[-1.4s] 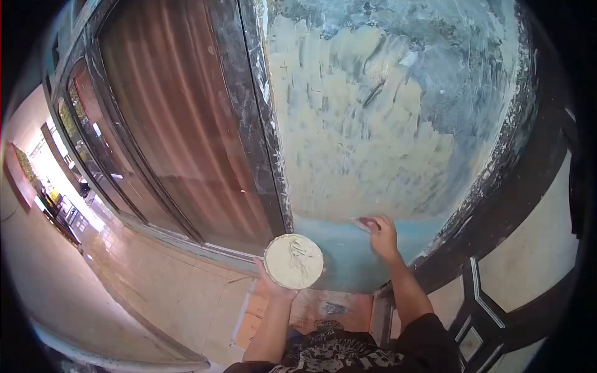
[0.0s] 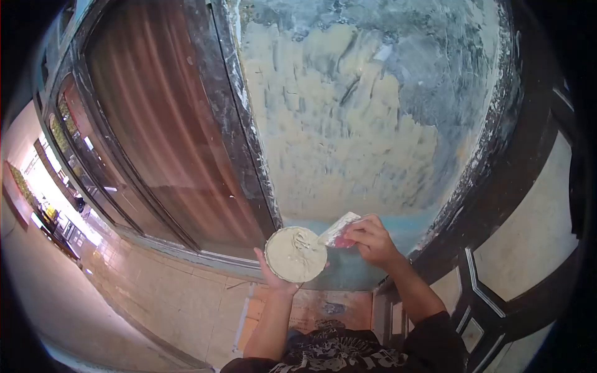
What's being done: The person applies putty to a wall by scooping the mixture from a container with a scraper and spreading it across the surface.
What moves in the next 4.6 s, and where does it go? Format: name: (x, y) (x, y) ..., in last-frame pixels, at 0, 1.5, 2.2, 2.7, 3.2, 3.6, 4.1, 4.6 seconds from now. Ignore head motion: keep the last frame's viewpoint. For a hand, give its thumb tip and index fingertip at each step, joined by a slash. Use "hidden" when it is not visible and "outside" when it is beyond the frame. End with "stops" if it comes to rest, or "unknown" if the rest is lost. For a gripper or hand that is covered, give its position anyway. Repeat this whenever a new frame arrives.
round putty container: (296, 255) (301, 266) (292, 268) stops
red putty scraper: (340, 231) (354, 226) (353, 227) (357, 222) (355, 218) (351, 217) (351, 221) (350, 229)
left hand: (254, 249)/(291, 231) (259, 257)/(297, 241) (250, 261)/(287, 244) (250, 261)/(287, 244) (251, 263)/(286, 246) (253, 263)/(289, 246) (252, 266)/(280, 246) (248, 262)/(283, 245)
right hand: (359, 237)/(349, 234) (363, 224)/(363, 219) (361, 225)/(361, 221) (362, 222)/(361, 217) (361, 220)/(361, 215) (358, 219)/(358, 216) (356, 222)/(357, 217) (355, 229)/(356, 225)

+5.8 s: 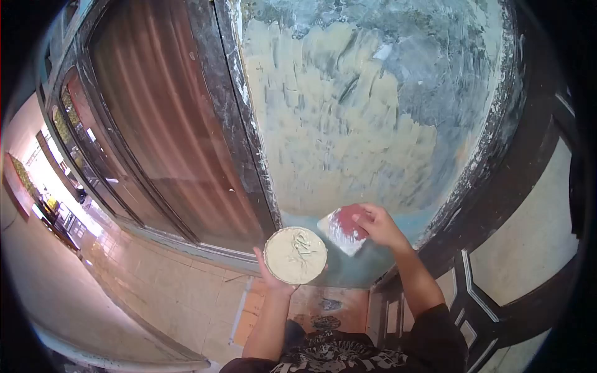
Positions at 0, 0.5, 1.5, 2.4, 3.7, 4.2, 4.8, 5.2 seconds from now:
round putty container: (295, 256) (288, 246) (273, 231) (266, 240) hidden (261, 253) (255, 254) (256, 255)
red putty scraper: (344, 228) (350, 211) (304, 220) (337, 200) (360, 221) (361, 223) (355, 227) (356, 226)
left hand: (253, 248)/(290, 232) (243, 234)/(284, 218) (230, 214)/(278, 203) (222, 227)/(267, 213) unknown
right hand: (353, 216)/(349, 212) (359, 199)/(355, 199) (327, 240)/(304, 232) (356, 209)/(349, 199) (365, 220)/(367, 217) (366, 222)/(367, 218) (363, 226)/(364, 223) (363, 227)/(364, 222)

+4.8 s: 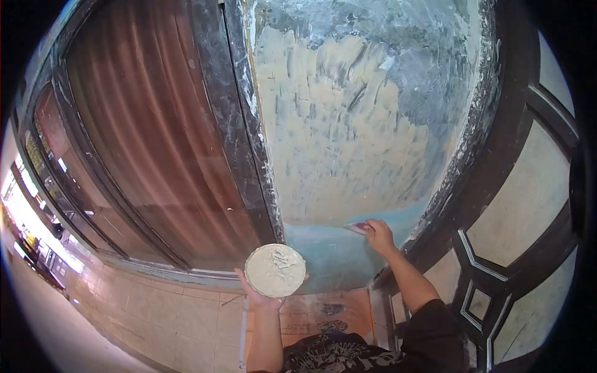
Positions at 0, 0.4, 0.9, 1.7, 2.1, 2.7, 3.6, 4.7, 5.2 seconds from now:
round putty container: (275, 270) (276, 271) (271, 274) (277, 276) (289, 271) (298, 268) (301, 267) (304, 267) (309, 271)
red putty scraper: (359, 228) (360, 227) (357, 229) (366, 219) (348, 228) (336, 256) (347, 243) (365, 222) (367, 219)
left hand: (234, 270)/(270, 247) (234, 269)/(270, 247) (228, 275)/(266, 251) (235, 275)/(270, 253) (246, 268)/(282, 247) (256, 263)/(290, 247) (259, 262)/(293, 246) (260, 269)/(296, 244) (268, 274)/(301, 248)
right hand: (367, 226)/(367, 222) (367, 226)/(367, 222) (364, 229)/(365, 224) (371, 218)/(372, 214) (372, 229)/(363, 225) (354, 272)/(334, 273) (368, 248)/(354, 244) (372, 220)/(370, 216) (373, 219)/(371, 215)

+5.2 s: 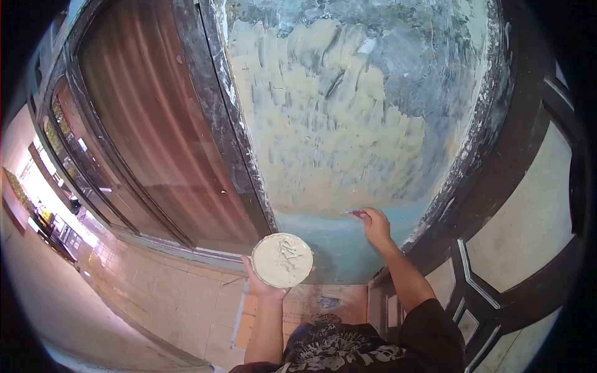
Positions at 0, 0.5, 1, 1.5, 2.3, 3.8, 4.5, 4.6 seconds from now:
round putty container: (282, 260) (287, 257) (293, 254) (296, 254) (303, 258) (292, 258) stops
red putty scraper: (357, 214) (357, 217) (348, 218) (334, 242) (335, 235) (357, 209) (359, 214) (358, 209)
left hand: (241, 257)/(277, 236) (243, 255)/(281, 234) (250, 248)/(289, 230) (255, 246)/(289, 231) (261, 250)/(300, 234) (250, 254)/(286, 235) stops
right hand: (363, 215)/(363, 210) (365, 218)/(363, 211) (365, 220)/(359, 213) (347, 258)/(335, 256) (353, 246)/(343, 243) (365, 209)/(364, 205) (364, 214)/(362, 209) (365, 209)/(363, 204)

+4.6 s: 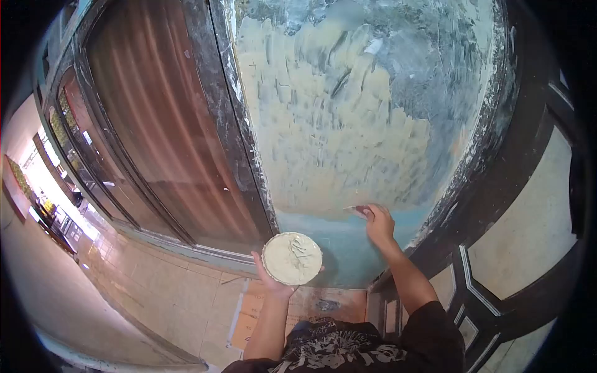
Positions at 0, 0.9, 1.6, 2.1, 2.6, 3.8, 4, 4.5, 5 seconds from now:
round putty container: (292, 258) (291, 263) (290, 264) (285, 258) (271, 257) (264, 276) (273, 269) (285, 261) (289, 259)
red putty scraper: (360, 211) (364, 209) (357, 224) (332, 222) (306, 250) (365, 221) stops
left hand: (251, 253)/(290, 235) (250, 257)/(287, 239) (249, 259)/(284, 242) (244, 252)/(280, 235) (228, 248)/(265, 232) (221, 272)/(260, 251) (229, 267)/(267, 245) (241, 259)/(280, 237) (246, 256)/(284, 236)
right hand: (367, 211)/(366, 206) (373, 211)/(372, 205) (364, 223)/(363, 219) (353, 232)/(341, 229) (326, 267)/(308, 264) (373, 220)/(373, 215) stops

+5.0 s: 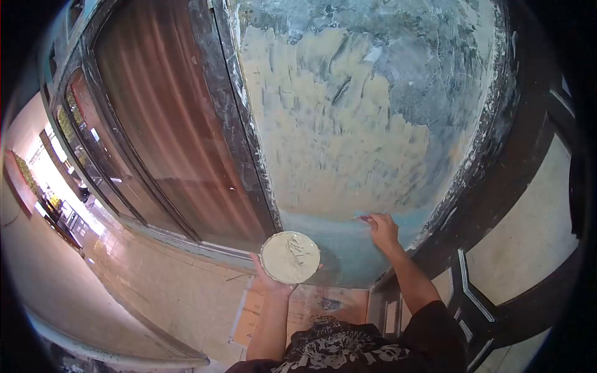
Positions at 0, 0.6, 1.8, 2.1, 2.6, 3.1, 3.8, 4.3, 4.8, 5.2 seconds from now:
round putty container: (290, 257) (292, 260) (299, 257) (305, 258) (305, 262) stops
red putty scraper: (365, 219) (367, 213) (332, 245) (336, 243) (371, 212) (370, 215) (369, 219) (369, 216) (371, 215) (369, 222)
left hand: (249, 253)/(286, 235) (250, 255)/(287, 237) (259, 250)/(294, 235) (263, 251)/(300, 235) (264, 256)/(302, 239) (256, 263)/(289, 244) (261, 261)/(293, 243) unknown
right hand: (371, 221)/(370, 216) (376, 215)/(375, 211) (351, 260)/(334, 256) (354, 257)/(341, 250) (384, 214)/(381, 207) (378, 215)/(377, 209) (376, 221)/(374, 215) (375, 218)/(376, 213) (378, 217)/(378, 212) (373, 224)/(372, 218)

